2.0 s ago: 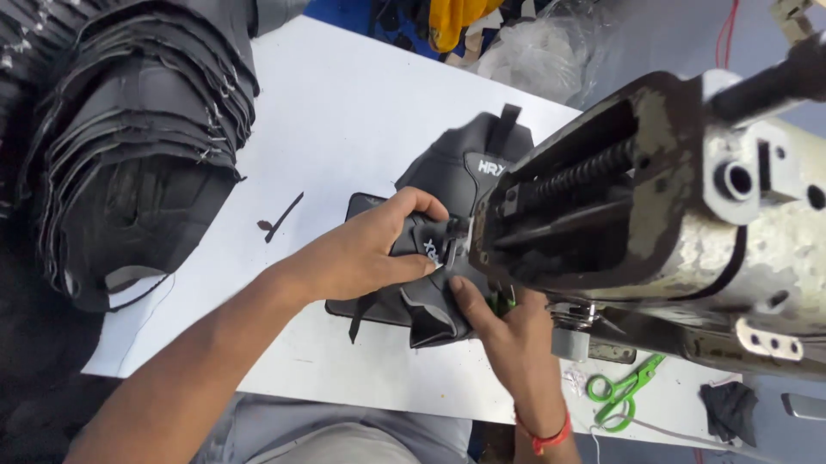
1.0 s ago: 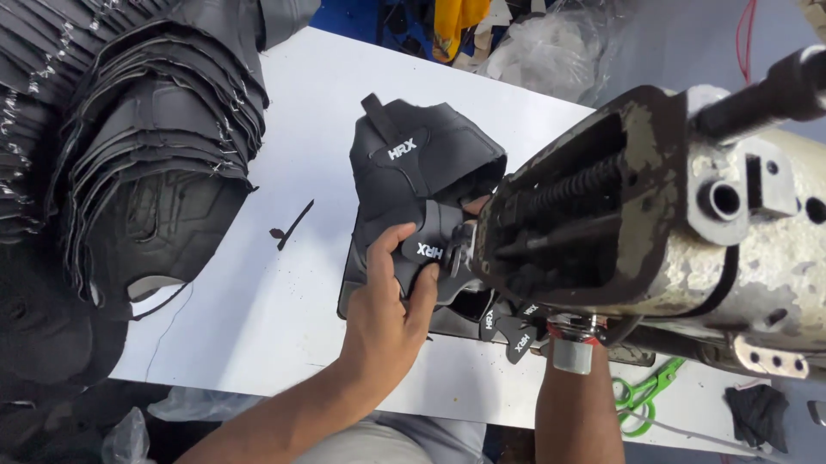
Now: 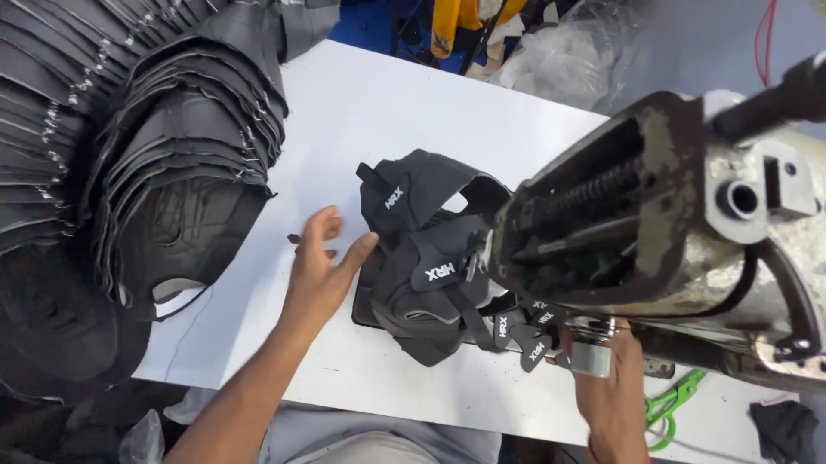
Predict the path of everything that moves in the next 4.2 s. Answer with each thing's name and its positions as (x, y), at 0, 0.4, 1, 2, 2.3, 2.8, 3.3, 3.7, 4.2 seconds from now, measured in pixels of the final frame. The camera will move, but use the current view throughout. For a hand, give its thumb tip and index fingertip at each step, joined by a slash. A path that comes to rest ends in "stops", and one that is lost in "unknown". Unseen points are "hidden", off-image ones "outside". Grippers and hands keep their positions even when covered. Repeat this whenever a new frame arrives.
black HRX shoe upper: (416, 191) (385, 190) (378, 219) hidden hidden hidden hidden hidden hidden
black HRX shoe upper: (432, 286) (432, 286) (432, 286) (448, 304) (449, 299) (452, 305) stops
green thread snips: hidden (517, 360) hidden hidden (522, 308) (549, 315) (541, 309) stops
left hand: (374, 238)/(343, 211) (381, 217)/(356, 205) (390, 258)/(365, 267) (446, 293)/(446, 260) (443, 278)/(443, 257) (441, 268)/(447, 256) (453, 284)/(446, 260) (445, 278)/(446, 260) (455, 288)/(445, 259)
right hand: (576, 328)/(570, 317) (486, 359)/(520, 335) (410, 258)/(445, 255) (530, 303)/(505, 292) (473, 312)/(480, 304) (498, 343)/(506, 294) (496, 307)/(495, 307) (492, 289)/(491, 305) (495, 288)/(490, 301)

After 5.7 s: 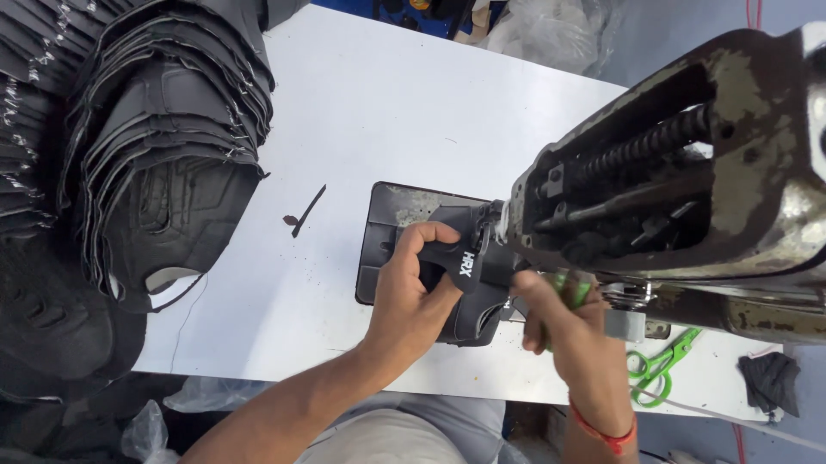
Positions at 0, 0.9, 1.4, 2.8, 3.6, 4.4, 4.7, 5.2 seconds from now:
black HRX shoe upper: (465, 281) (458, 278) (459, 262) (452, 234) (447, 227) (432, 246) (426, 249) (440, 263)
green thread snips: (568, 290) (548, 285) hidden (501, 329) (537, 306) (501, 341) (496, 337) (490, 345)
left hand: (470, 268)/(453, 241) (460, 264)/(447, 270) (459, 246)/(453, 247) (461, 249)/(459, 203) (459, 240)/(441, 206) (434, 273)/(435, 327) (440, 295)/(450, 343) (454, 239)/(452, 191)
right hand: (528, 272)/(520, 295) (497, 271)/(494, 293) (522, 291)/(499, 255) (478, 306)/(489, 270) (497, 277)/(498, 251) (479, 316)/(497, 268) (493, 328)/(493, 269) (497, 304)/(492, 271)

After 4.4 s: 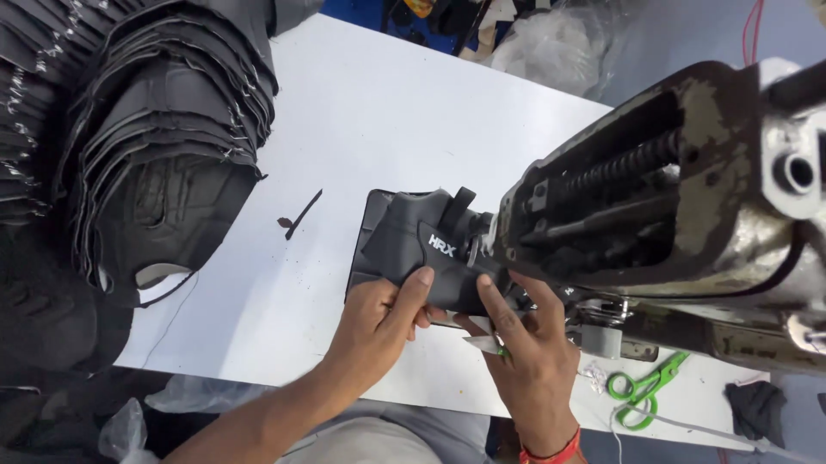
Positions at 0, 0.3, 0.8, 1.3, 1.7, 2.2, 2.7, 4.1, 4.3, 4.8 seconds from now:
black HRX shoe upper: (426, 251) (420, 256) (437, 270) (431, 275) (449, 265) (452, 250) (447, 239) (443, 211) stops
green thread snips: (488, 345) (483, 342) (477, 349) (484, 332) (501, 313) (499, 307) hidden hidden hidden (597, 318)
left hand: (426, 277)/(425, 329) (430, 297)/(439, 346) (445, 244)/(445, 198) (440, 271)/(458, 233) (448, 265)/(454, 222) (447, 230)/(454, 179) (475, 210)/(494, 183) (145, 284)/(40, 254) (142, 281)/(90, 255) (188, 286)/(141, 259)
right hand: (468, 321)/(486, 274) (481, 334)/(482, 275) (486, 310)/(481, 277) (494, 307)/(480, 271) (504, 290)/(492, 259) (511, 276)/(494, 251) (512, 297)/(496, 263) (570, 271)/(574, 261) (575, 271)/(581, 254) (566, 302)/(568, 289)

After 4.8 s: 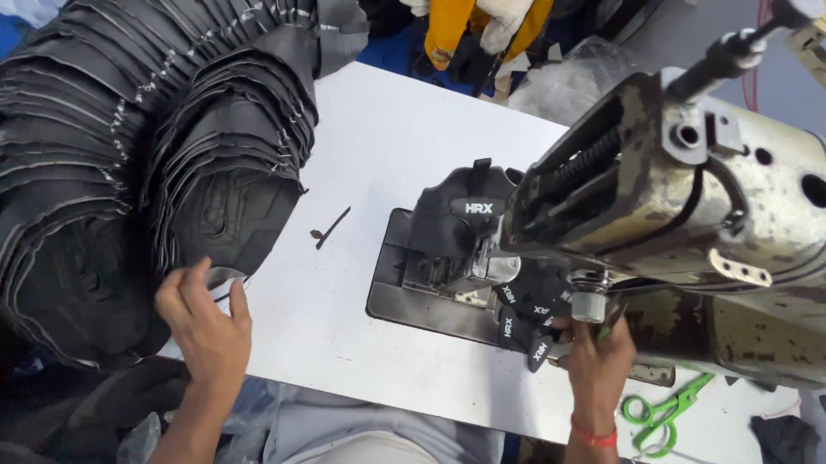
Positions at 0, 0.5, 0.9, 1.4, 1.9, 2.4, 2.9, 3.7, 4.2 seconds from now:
black shoe upper with heel strap: (232, 222) (234, 217) (239, 241) (276, 320) (483, 393) (490, 389) (485, 374) (485, 376) (472, 374)
green thread snips: (610, 322) (574, 346) (569, 353) (544, 355) (608, 396) (623, 444) (546, 430) (579, 381) (547, 364)
black HRX logo patch: hidden hidden (529, 334) (516, 333) (576, 396) (567, 407) (485, 392) (480, 386) (471, 382)
left hand: (240, 284)/(204, 257) (201, 238)/(172, 238) (183, 253)/(170, 261) (346, 352)/(309, 314) (460, 388)/(464, 347) (482, 386)/(476, 352) (475, 371)/(473, 354) (482, 364)/(471, 348) (475, 362)/(467, 351)
right hand: (581, 307)/(582, 296) (545, 330)/(548, 320) (541, 338)/(545, 331) (522, 345)/(517, 340) (560, 409)/(560, 397) (574, 415)/(572, 395) (499, 405)/(510, 393) (529, 372)/(549, 342) (491, 383)/(515, 339)

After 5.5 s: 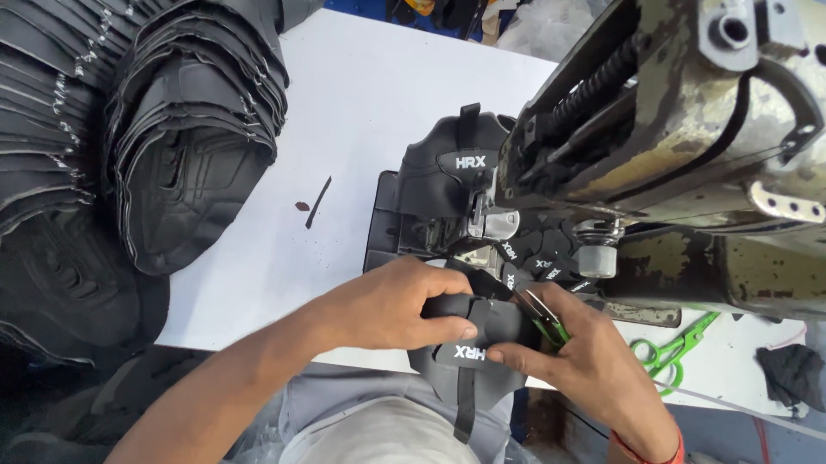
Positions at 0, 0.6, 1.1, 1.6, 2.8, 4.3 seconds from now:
black shoe upper with heel strap: (471, 339) (467, 335) (468, 332) (468, 328) (466, 321) (466, 321)
green thread snips: (547, 321) (544, 318) (548, 313) (547, 308) (546, 301) (546, 300)
black HRX logo patch: (470, 348) (466, 344) (465, 340) (465, 335) (464, 327) (464, 326)
left hand: (469, 334)/(461, 312) (466, 329)/(456, 307) (462, 324)/(454, 306) (465, 308)/(460, 305) (463, 298)/(451, 299) (463, 301)/(448, 299)
right hand: (488, 352)/(519, 308) (492, 349)/(521, 311) (492, 344)/(522, 306) (493, 337)/(523, 292) (492, 327)/(519, 278) (488, 328)/(517, 282)

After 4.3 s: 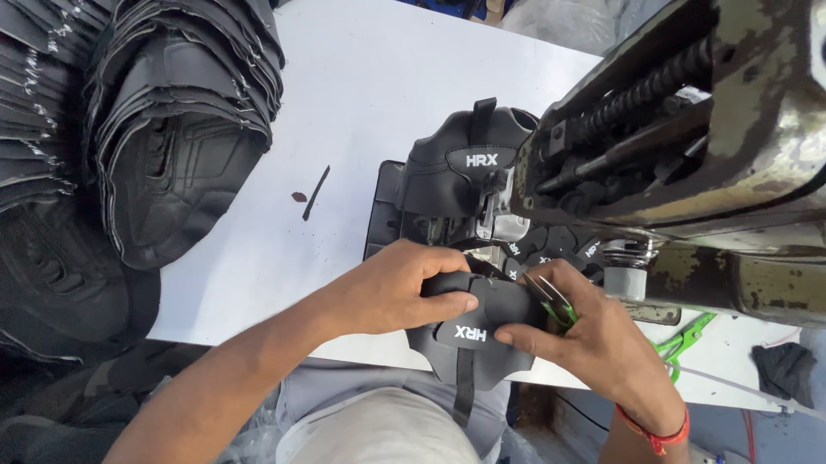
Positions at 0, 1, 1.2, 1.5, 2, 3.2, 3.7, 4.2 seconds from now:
black shoe upper with heel strap: (472, 325) (474, 319) (476, 301) (478, 280) (484, 271) (480, 255) (481, 257) (488, 252)
green thread snips: (556, 304) (555, 302) (558, 282) (557, 261) hidden hidden hidden (567, 253)
black HRX logo patch: (470, 330) (472, 326) (474, 306) (474, 280) (480, 270) (483, 247) (479, 246) (483, 234)
left hand: (470, 305)/(454, 302) (474, 297)/(466, 295) (474, 275)/(464, 278) (474, 247)/(458, 257) (479, 237)/(470, 245) (472, 254)/(472, 222) (486, 263)/(472, 223) (485, 245)/(486, 194)
right hand: (495, 332)/(525, 283) (499, 330)/(528, 271) (510, 317)/(536, 265) (505, 282)/(525, 233) (512, 266)/(531, 231) (512, 251)/(527, 231) (513, 252)/(522, 236) (508, 254)/(521, 234)

